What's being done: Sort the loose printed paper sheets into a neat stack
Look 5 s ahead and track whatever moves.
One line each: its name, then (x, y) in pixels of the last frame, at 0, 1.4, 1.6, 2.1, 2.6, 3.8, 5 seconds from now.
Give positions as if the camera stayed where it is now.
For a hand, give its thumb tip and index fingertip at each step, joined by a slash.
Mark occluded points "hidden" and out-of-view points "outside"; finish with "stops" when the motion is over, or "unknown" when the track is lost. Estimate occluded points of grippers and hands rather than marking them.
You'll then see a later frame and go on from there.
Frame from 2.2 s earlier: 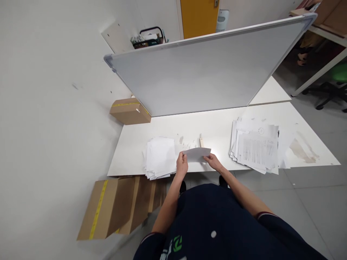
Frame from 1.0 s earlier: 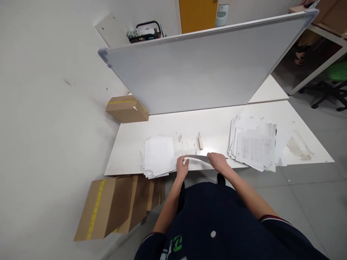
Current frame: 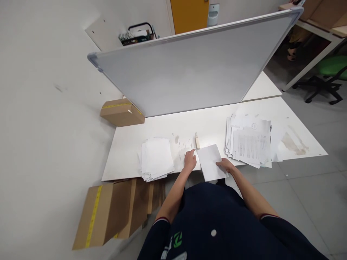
white paper sheets: (211, 162) (247, 143) stops
white printed paper sheets: hidden hidden hidden (157, 154) (163, 156) (191, 162) (186, 158)
left hand: (194, 156)/(195, 150) (175, 170)/(175, 165) (169, 169)/(164, 163) (168, 166)/(168, 165) (163, 165)/(163, 164) (172, 162)/(168, 160) (179, 169)/(172, 165)
right hand: (216, 163)/(216, 163) (256, 147)/(259, 145) (245, 145)/(249, 143) (202, 166)/(200, 162) (186, 160)/(184, 167) (195, 161)/(194, 162) (193, 160)/(192, 159)

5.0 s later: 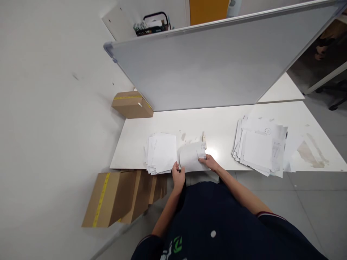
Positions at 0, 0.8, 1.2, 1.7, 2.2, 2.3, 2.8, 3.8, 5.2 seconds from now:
white printed paper sheets: (191, 157) (195, 155) (196, 157) (196, 155) (195, 154) (194, 157) (201, 159) (217, 163) hidden
left hand: (183, 167)/(177, 162) (188, 156)/(186, 152) (187, 156)/(185, 152) (185, 157)/(185, 152) (182, 150)/(182, 151) (183, 151)/(182, 150) (195, 159)/(197, 157) (201, 155)/(202, 147) (179, 161)/(178, 156)
right hand: (199, 160)/(198, 159) (202, 156)/(200, 155) (202, 157)/(200, 155) (201, 156)/(199, 155) (205, 156)/(203, 156) (208, 156)/(205, 156) (214, 159)/(210, 159) (223, 164)/(223, 163) unknown

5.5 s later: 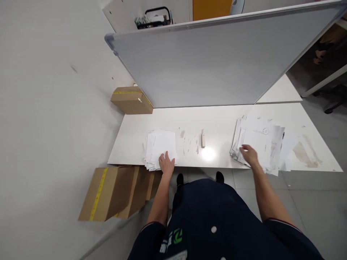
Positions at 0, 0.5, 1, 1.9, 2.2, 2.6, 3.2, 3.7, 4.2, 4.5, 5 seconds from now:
printed paper sheets: (162, 146) (162, 145) (190, 154) (193, 160) (192, 157) (191, 154) (194, 152) (200, 154) (196, 150) (196, 156) (199, 158)
left hand: (173, 159)/(166, 152) (159, 153)/(161, 152) (180, 162)/(179, 161) (169, 159)/(167, 155) (169, 157)/(169, 153) (197, 169)/(201, 163) (186, 153)/(185, 147) (187, 153)/(188, 149) (186, 151)/(187, 152) (188, 157)/(184, 148) (190, 158)/(192, 155)
right hand: (241, 148)/(241, 146) (198, 159)/(197, 160) (202, 145)/(192, 150) (199, 158)/(196, 155) (197, 155)/(195, 152) (198, 149)/(193, 151) (200, 155)/(198, 152) (204, 153)/(202, 150) (204, 153)/(202, 153) (210, 154)/(207, 156) (209, 157)/(207, 156)

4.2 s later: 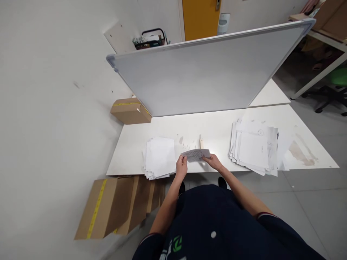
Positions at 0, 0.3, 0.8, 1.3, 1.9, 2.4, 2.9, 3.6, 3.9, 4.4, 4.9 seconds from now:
printed paper sheets: (195, 155) (195, 161) (198, 162) (213, 168) (213, 164) (218, 163) (232, 158) (252, 151) stops
printed paper sheets: hidden hidden hidden hidden hidden hidden (162, 154) (166, 156) (181, 166) (191, 160) (189, 161)
left hand: (186, 157)/(187, 158) (188, 163)/(183, 154) (190, 163)/(192, 161) (193, 161)/(193, 158) (200, 158)/(201, 150) (199, 160)/(199, 152) (175, 169)/(169, 161) (162, 161)/(164, 161) (173, 167)/(172, 164) (177, 170)/(180, 169) (180, 163)/(174, 158)
right hand: (203, 157)/(201, 158) (209, 158)/(206, 160) (208, 161)/(207, 161) (218, 168)/(217, 168) (218, 164)/(218, 163) (223, 163)/(223, 163) unknown

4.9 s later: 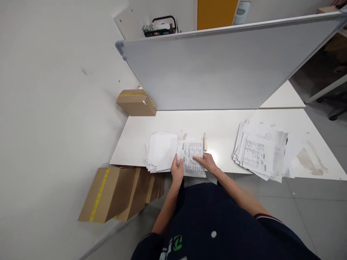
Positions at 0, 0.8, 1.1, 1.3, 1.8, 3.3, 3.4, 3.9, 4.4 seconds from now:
printed paper sheets: (191, 158) (192, 158) (192, 161) (192, 160) (195, 150) (199, 156) (199, 156) (201, 157) (214, 168)
left hand: (182, 159)/(176, 154) (185, 157)/(183, 155) (184, 157)/(184, 155) (181, 157)/(181, 153) (178, 156)/(177, 151) (189, 160)/(191, 157) (190, 159)/(191, 157) (192, 157)/(193, 155) (197, 167)/(197, 165)
right hand: (195, 158)/(195, 156) (197, 157)/(196, 155) (198, 155)/(196, 155) (202, 151)/(201, 156) (216, 142)/(216, 146) (205, 157)/(203, 156) (205, 157)/(203, 156) (207, 158)/(205, 155) (218, 169)/(217, 168)

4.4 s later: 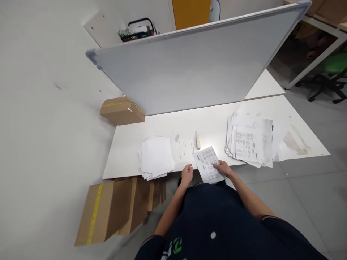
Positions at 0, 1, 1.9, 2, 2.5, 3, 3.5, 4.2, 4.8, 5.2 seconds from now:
printed paper sheets: (209, 165) (211, 161) (252, 147) (257, 145) stops
printed paper sheets: hidden hidden hidden (158, 153) (157, 153) (177, 164) (186, 159) (175, 163) (178, 160) (183, 160)
left hand: (192, 167)/(192, 164) (198, 155)/(198, 148) (168, 165)/(162, 161) (168, 166)/(162, 161) (158, 164)/(159, 161) (165, 167)/(165, 168) (171, 166)/(174, 169) (161, 162)/(159, 163) (161, 161)/(160, 165) (169, 161)/(166, 164)

